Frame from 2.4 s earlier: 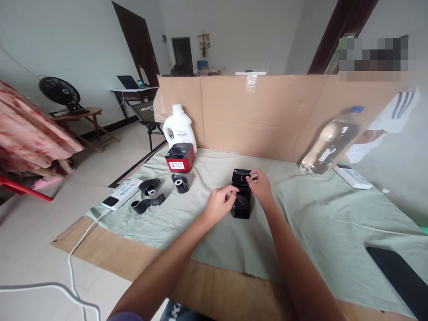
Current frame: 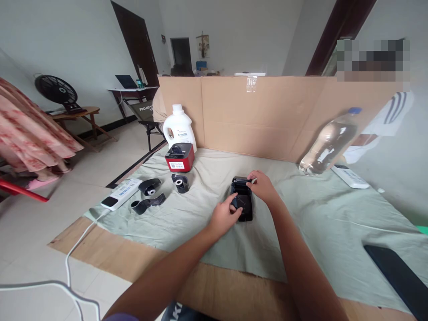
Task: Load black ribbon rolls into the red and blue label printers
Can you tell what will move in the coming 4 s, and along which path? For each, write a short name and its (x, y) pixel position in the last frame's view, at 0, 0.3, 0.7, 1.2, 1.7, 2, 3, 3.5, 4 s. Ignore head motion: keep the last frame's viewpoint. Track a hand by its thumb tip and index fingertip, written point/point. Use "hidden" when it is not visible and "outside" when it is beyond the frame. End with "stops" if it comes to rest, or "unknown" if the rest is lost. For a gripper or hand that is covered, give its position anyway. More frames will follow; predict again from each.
black and blue label printer: (242, 202) (242, 202) (242, 201) (241, 201) (240, 198) (238, 198) (331, 187) (325, 187) (315, 183)
left hand: (241, 208)/(238, 193) (241, 208)/(238, 194) (240, 208)/(238, 197) (241, 209)/(234, 208) (236, 203)/(233, 203) (229, 196)/(230, 188) (317, 189)/(318, 181) unknown
right hand: (249, 183)/(247, 180) (249, 183)/(247, 181) (249, 186)/(246, 184) (246, 189)/(243, 187) (244, 190)/(248, 185) (244, 185)/(242, 185) (348, 183)/(329, 180) (340, 185)/(331, 182) (248, 173)/(246, 165)

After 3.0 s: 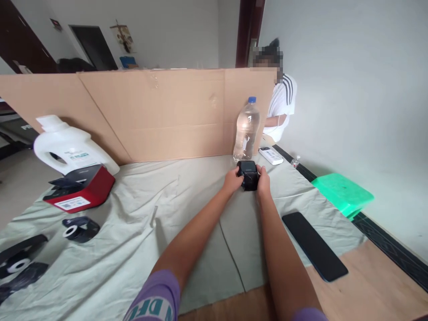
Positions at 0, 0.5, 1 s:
black and blue label printer: (249, 175) (247, 174) (226, 179)
right hand: (263, 165)/(254, 165) (260, 168)/(256, 166) (166, 186)/(166, 176)

